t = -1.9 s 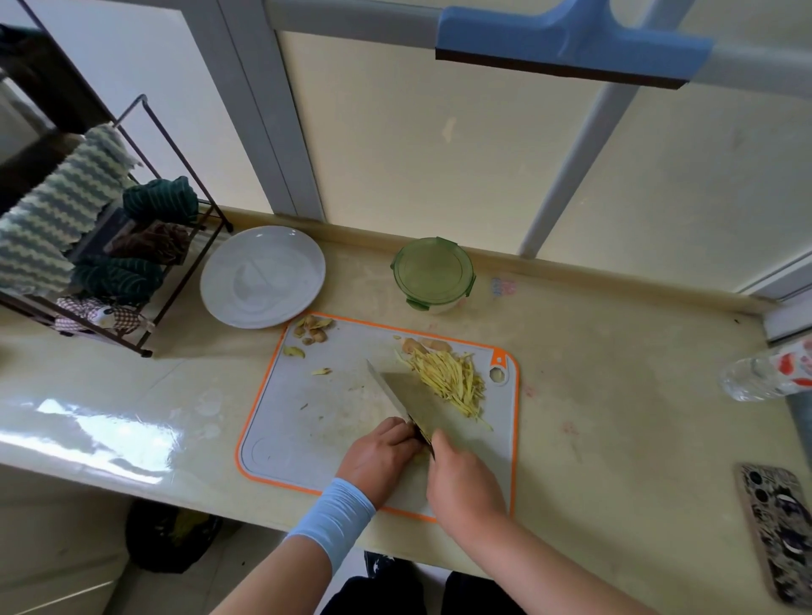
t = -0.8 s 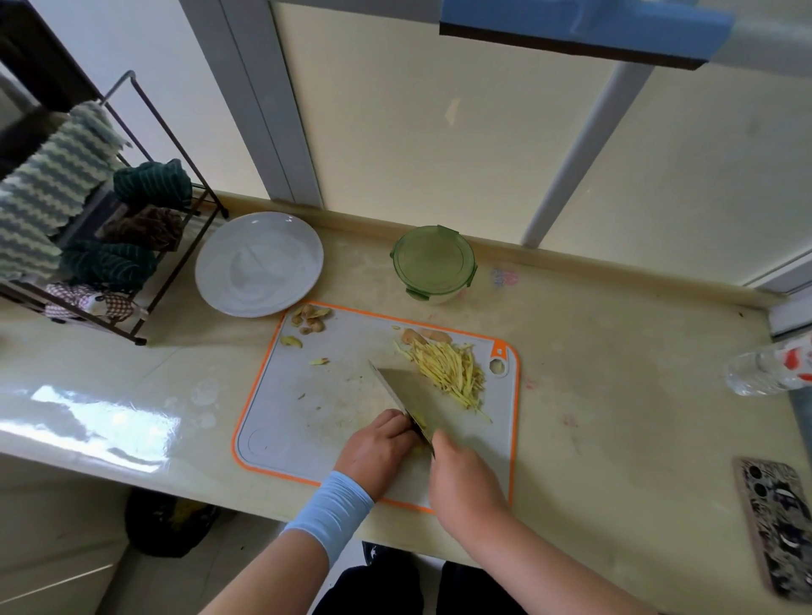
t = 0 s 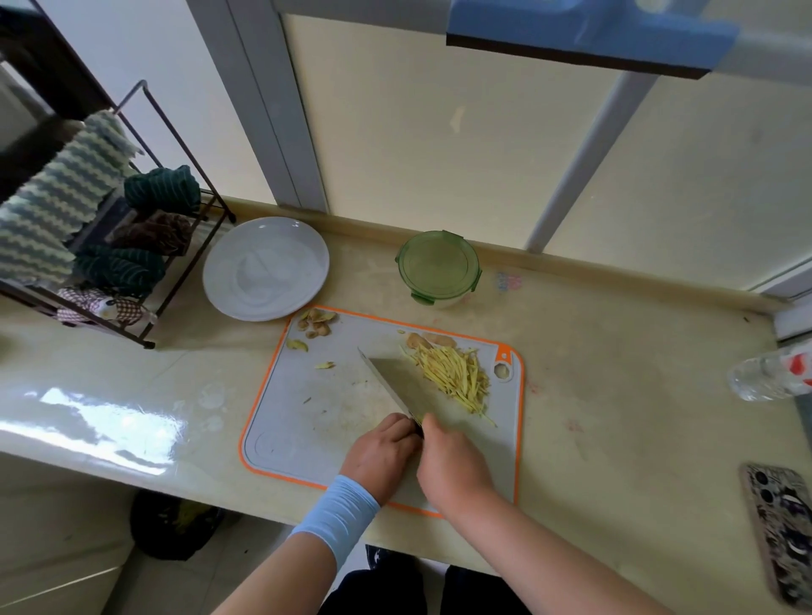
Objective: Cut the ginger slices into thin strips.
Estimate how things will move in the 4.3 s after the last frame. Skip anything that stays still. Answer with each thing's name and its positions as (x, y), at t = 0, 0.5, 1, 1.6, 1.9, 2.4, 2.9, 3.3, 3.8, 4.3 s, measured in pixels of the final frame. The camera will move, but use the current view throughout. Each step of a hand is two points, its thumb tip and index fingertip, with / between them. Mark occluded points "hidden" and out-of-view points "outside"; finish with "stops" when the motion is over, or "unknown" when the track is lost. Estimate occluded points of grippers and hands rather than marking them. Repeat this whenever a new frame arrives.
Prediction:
kitchen knife with black handle: (393, 396) (420, 426) (405, 409) (401, 406) (421, 429) (413, 421) (393, 397) (422, 432) (403, 406) (395, 398)
right hand: (437, 441)/(427, 426) (466, 480)/(456, 462) (448, 454)/(442, 428) (446, 454)/(439, 424) (462, 483)/(448, 462) (459, 474)/(450, 448) (438, 446)/(427, 428) (468, 490)/(458, 478) (448, 455)/(441, 440) (436, 447)/(428, 431)

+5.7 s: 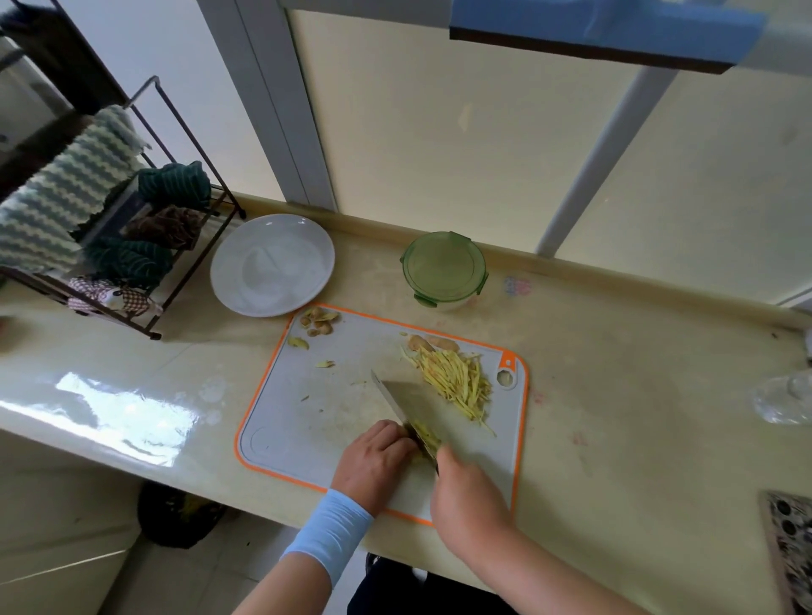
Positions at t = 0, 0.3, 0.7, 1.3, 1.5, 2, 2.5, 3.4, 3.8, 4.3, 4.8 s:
kitchen knife with black handle: (405, 420) (391, 405) (407, 426) (413, 433) (404, 423) (404, 428) (387, 405) (384, 408) (405, 431) (379, 403) (404, 425)
right hand: (447, 472)/(439, 449) (436, 453)/(429, 437) (453, 480)/(443, 459) (462, 487)/(449, 476) (451, 477)/(440, 464) (455, 479)/(442, 446) (433, 454)/(419, 433) (434, 454)/(423, 437) (455, 486)/(439, 454) (431, 451)/(419, 441) (453, 477)/(443, 461)

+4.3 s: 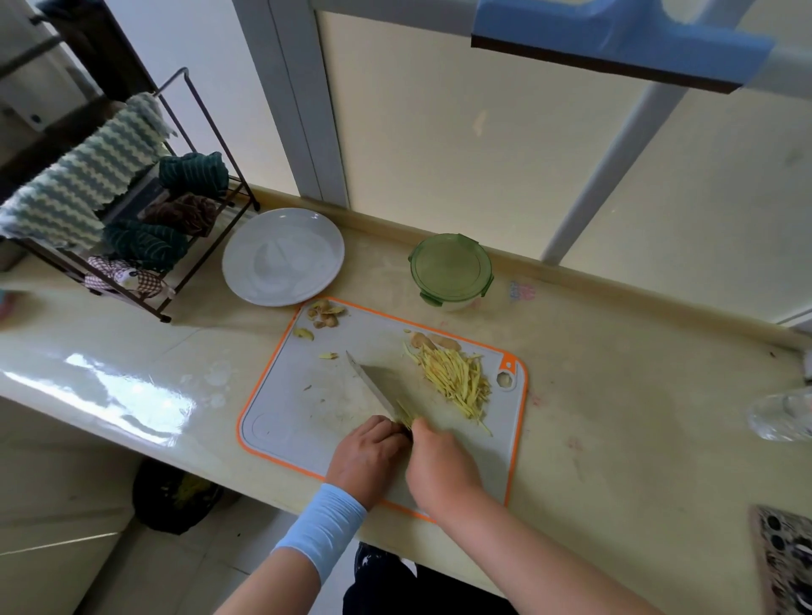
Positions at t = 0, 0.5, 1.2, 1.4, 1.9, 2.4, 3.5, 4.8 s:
kitchen knife with black handle: (381, 396) (404, 418) (384, 405) (403, 425) (380, 402) (399, 426) (377, 407) (380, 414)
right hand: (429, 446)/(417, 435) (449, 472)/(440, 456) (432, 449)/(422, 436) (452, 474)/(442, 459) (427, 451)/(419, 438) (452, 476)/(441, 467) (430, 456)/(418, 444) (435, 460)/(423, 441)

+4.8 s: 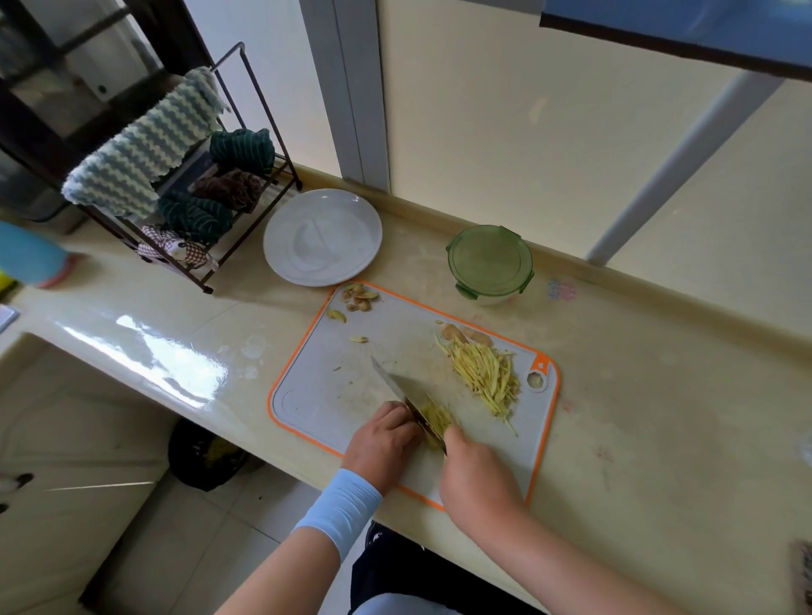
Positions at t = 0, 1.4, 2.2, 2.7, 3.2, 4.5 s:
kitchen knife with black handle: (407, 402) (401, 388) (396, 387) (399, 397) (402, 403) (386, 385)
right hand: (458, 453)/(447, 433) (446, 434)/(441, 430) (439, 432)/(435, 430) (448, 447)/(438, 437) (451, 450)/(443, 433) (432, 427)/(425, 424)

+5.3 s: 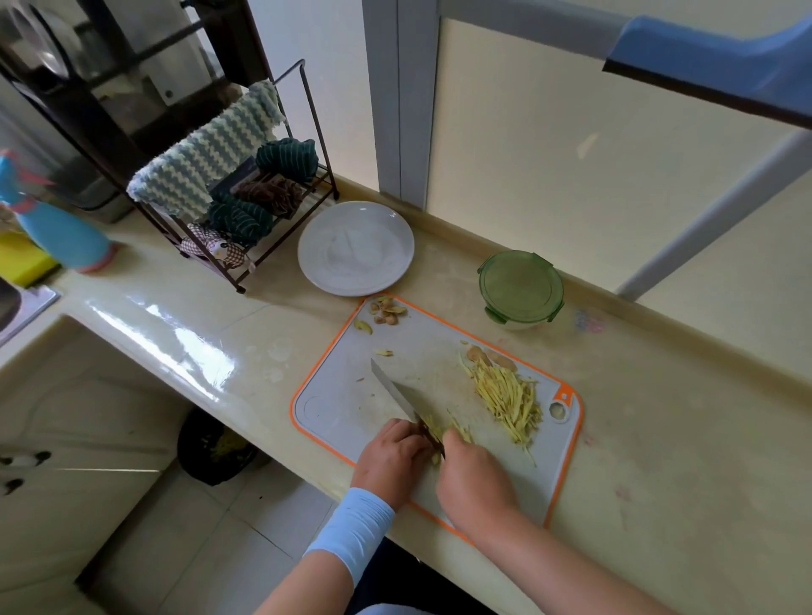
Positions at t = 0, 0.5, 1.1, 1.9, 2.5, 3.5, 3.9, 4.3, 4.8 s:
kitchen knife with black handle: (406, 404) (400, 397) (405, 412) (390, 394) (406, 417) (388, 402) (407, 423) (388, 403) (394, 407)
right hand: (454, 456)/(446, 445) (445, 450)/(435, 437) (454, 466)/(443, 446) (439, 445)/(430, 435) (452, 470)/(445, 458) (434, 447)/(426, 441) (455, 477)/(449, 470) (437, 452)/(431, 448) (440, 461)/(434, 452)

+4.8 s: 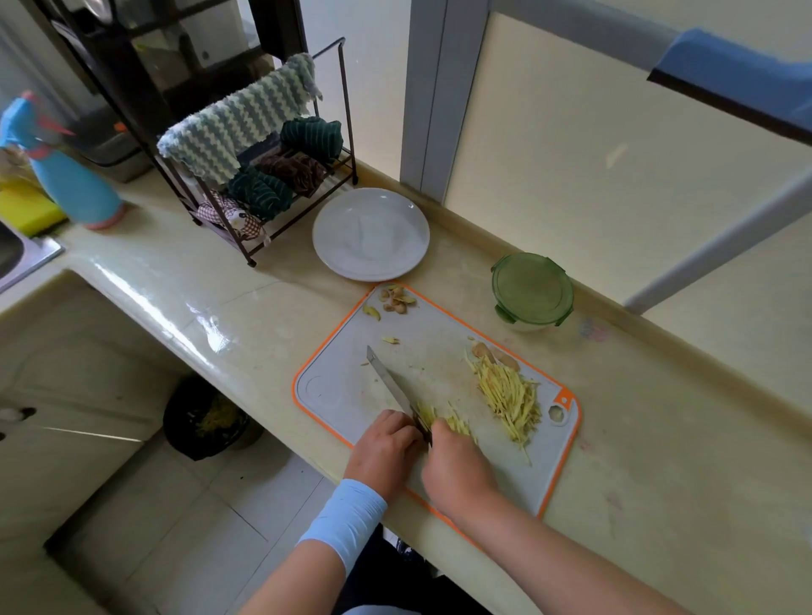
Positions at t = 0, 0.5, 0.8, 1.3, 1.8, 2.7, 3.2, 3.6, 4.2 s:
kitchen knife with black handle: (398, 393) (412, 411) (393, 385) (404, 407) (394, 389) (401, 414) (388, 391) (385, 391) (397, 409)
left hand: (418, 433)/(420, 441) (420, 433)/(418, 441) (413, 440)/(416, 448) (412, 439)/(418, 448) (404, 441)/(412, 447) (413, 439)/(412, 450) (408, 442)/(409, 454) (405, 444)/(409, 456) (410, 457)/(412, 456)
right hand: (440, 450)/(434, 441) (457, 466)/(448, 453) (435, 438)/(428, 429) (447, 464)/(440, 446) (439, 441)/(434, 430) (449, 468)/(441, 451) (436, 446)/(426, 436) (429, 452)/(423, 440) (440, 465)/(434, 451)

